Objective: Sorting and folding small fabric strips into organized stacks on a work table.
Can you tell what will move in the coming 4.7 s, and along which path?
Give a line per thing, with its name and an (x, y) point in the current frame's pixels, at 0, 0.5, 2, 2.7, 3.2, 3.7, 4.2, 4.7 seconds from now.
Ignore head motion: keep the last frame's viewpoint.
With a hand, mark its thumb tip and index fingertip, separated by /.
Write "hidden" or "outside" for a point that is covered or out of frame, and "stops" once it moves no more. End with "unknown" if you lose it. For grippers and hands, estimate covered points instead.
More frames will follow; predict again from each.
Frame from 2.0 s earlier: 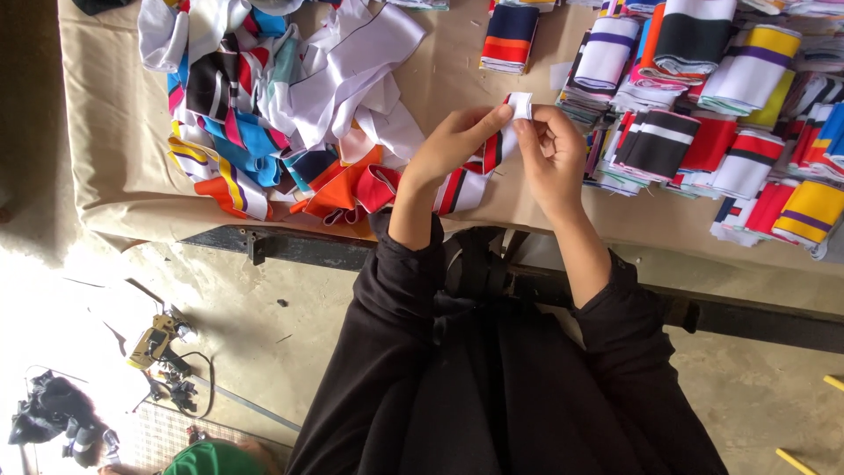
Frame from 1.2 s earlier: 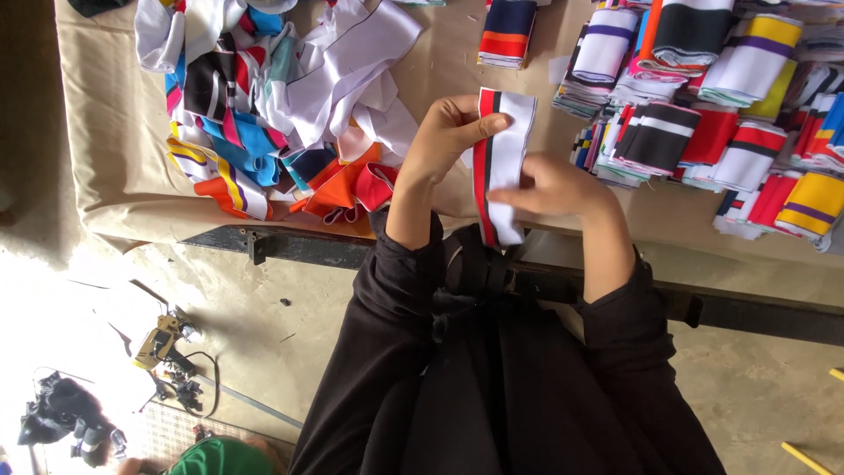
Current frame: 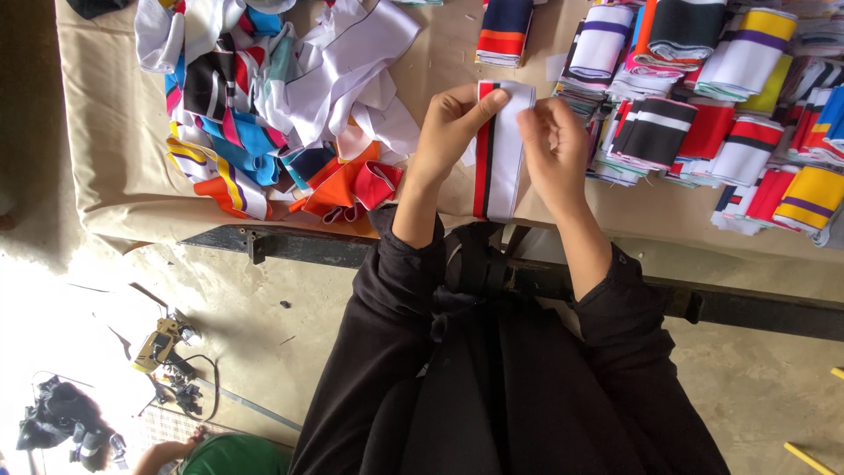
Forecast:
white fabric strip with red and black stripes: (501, 148) (495, 147) (493, 148) (492, 160) (484, 142) (483, 137) stops
left hand: (504, 93)/(516, 101) (502, 90)/(505, 100) (489, 100)/(492, 106) (475, 89)/(500, 117) (474, 91)/(461, 118) (476, 87)/(461, 115) (477, 87)/(470, 114) (474, 83)/(470, 111)
right hand: (523, 113)/(524, 119) (495, 135)/(516, 140) (508, 127)/(504, 108) (522, 125)/(509, 125) (523, 112)/(518, 77) (506, 116)/(520, 94) (502, 117)/(510, 116) (501, 120)/(507, 133)

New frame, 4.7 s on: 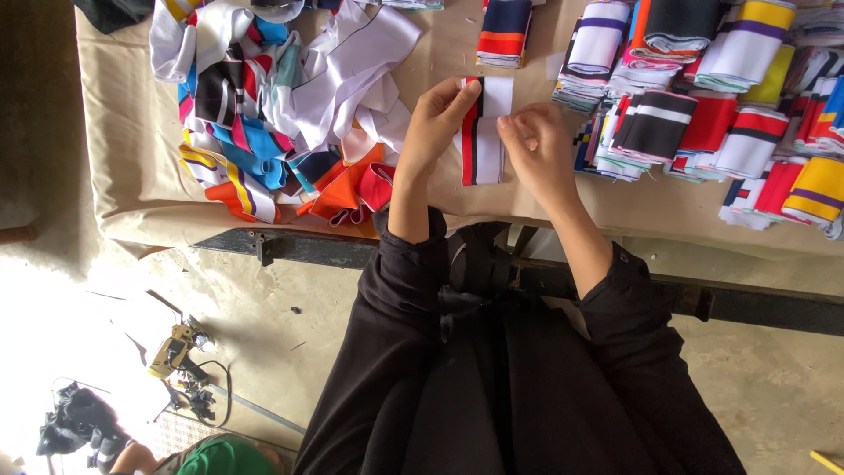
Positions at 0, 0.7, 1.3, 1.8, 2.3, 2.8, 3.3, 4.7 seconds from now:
white fabric strip with red and black stripes: (485, 131) (492, 131) (494, 127) (498, 127) (500, 121) (507, 121) (513, 117) (506, 117)
left hand: (475, 82)/(472, 110) (488, 97)/(498, 86) (482, 96)/(487, 111) (490, 100)/(488, 114) (486, 99)/(490, 103) (491, 99)/(500, 113) (487, 132)/(482, 107) (499, 148)/(482, 104)
right hand: (503, 119)/(510, 133) (508, 111)/(503, 116) (509, 113)/(510, 116) (521, 106)/(516, 106) (523, 105)/(517, 105) (529, 101)/(526, 106) (536, 98)/(530, 101) (528, 101)/(520, 102)

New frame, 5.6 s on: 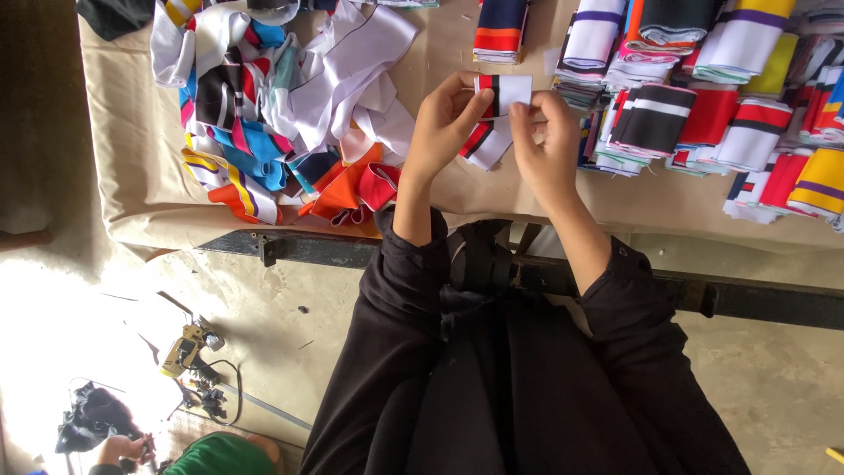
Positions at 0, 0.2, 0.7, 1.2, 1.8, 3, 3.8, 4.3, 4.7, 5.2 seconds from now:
left hand: (488, 91)/(490, 99) (497, 100)/(502, 83) (478, 84)/(491, 92) (483, 83)/(504, 93) (504, 112)/(506, 80) (486, 87)/(483, 104) (480, 76)/(515, 94) (486, 93)/(492, 62) (497, 99)/(499, 64) (460, 74)/(497, 81)
right hand: (514, 105)/(519, 119) (523, 101)/(527, 118) (523, 100)/(514, 103) (528, 99)/(529, 124) (520, 101)/(517, 99) (523, 107)/(540, 58) (516, 112)/(511, 108) (511, 109)/(518, 68) (513, 109)/(528, 70) (517, 102)/(506, 98)

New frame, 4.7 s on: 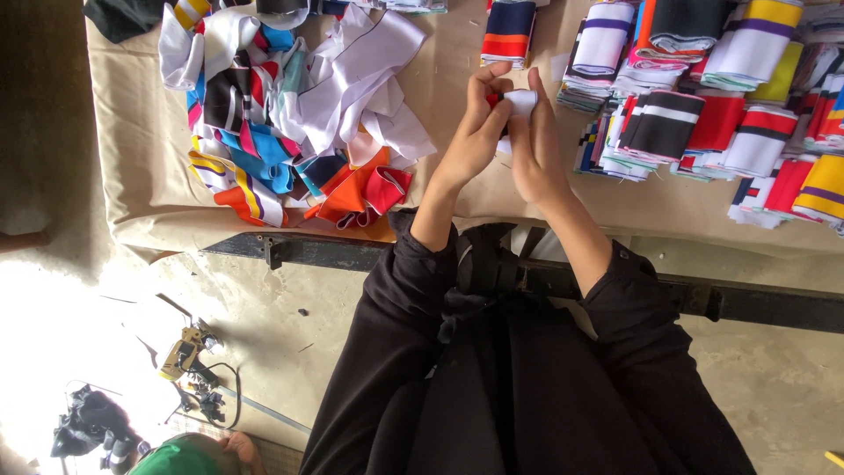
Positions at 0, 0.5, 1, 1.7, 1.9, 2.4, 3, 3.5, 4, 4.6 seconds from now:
white fabric strip with red and black stripes: (514, 106) (506, 126) (504, 104) (515, 97) (499, 81) (497, 93) (512, 28) (509, 26) (509, 28) (507, 33)
left hand: (505, 104)/(507, 70) (470, 79)/(505, 86) (491, 96)/(496, 61) (503, 95)/(499, 79) (487, 81)/(472, 50) (493, 93)/(489, 48) (493, 32)/outside (494, 32)/(477, 0) (490, 27)/outside (414, 50)/(402, 22)
right hand: (521, 114)/(536, 75) (526, 107)/(515, 103) (525, 113)/(538, 66) (523, 105)/(524, 93) (520, 108)/(526, 84) (508, 109)/(506, 112) (521, 49)/(512, 47) (509, 64)/(525, 42) (509, 68)/(538, 29) (504, 127)/(492, 118)

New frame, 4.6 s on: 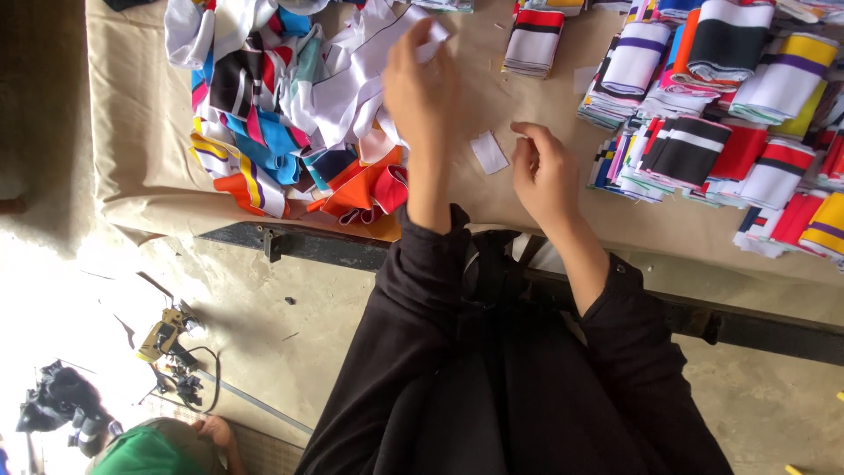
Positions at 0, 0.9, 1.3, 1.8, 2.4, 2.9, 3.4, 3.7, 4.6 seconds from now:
navy fabric strip with orange and red stripes: (331, 165) (333, 158) (514, 117) (486, 112) (520, 172) (505, 182) (520, 167) (505, 153) (469, 126)
left hand: (438, 54)/(429, 24) (346, 166)/(291, 134) (495, 108)/(465, 56) (449, 103)/(455, 34) (482, 114)/(478, 155) (501, 119)/(520, 115) (495, 100)/(497, 98) (461, 83)/(462, 84) (409, 74)/(417, 56)
right hand: (524, 141)/(512, 130) (509, 139)/(496, 135) (488, 156)/(501, 119) (509, 137)/(553, 91) (522, 138)/(516, 109) (523, 141)/(506, 127) (525, 132)/(528, 107) (548, 144)/(483, 172) (529, 179)/(522, 187)

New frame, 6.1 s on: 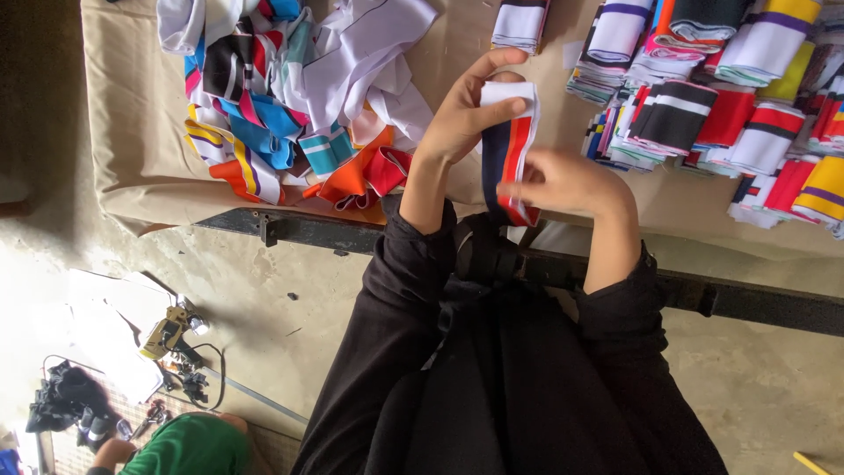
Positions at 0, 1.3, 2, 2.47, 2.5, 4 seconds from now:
left hand: (523, 106)/(525, 62) (526, 98)/(521, 40) (513, 106)/(518, 100) (502, 96)/(523, 83) (502, 92)/(524, 82) (507, 96)/(528, 108)
right hand: (495, 190)/(536, 191) (538, 101)/(534, 97) (545, 102)/(532, 99) (554, 98)/(537, 95) (555, 98)/(537, 94) (549, 102)/(539, 97)

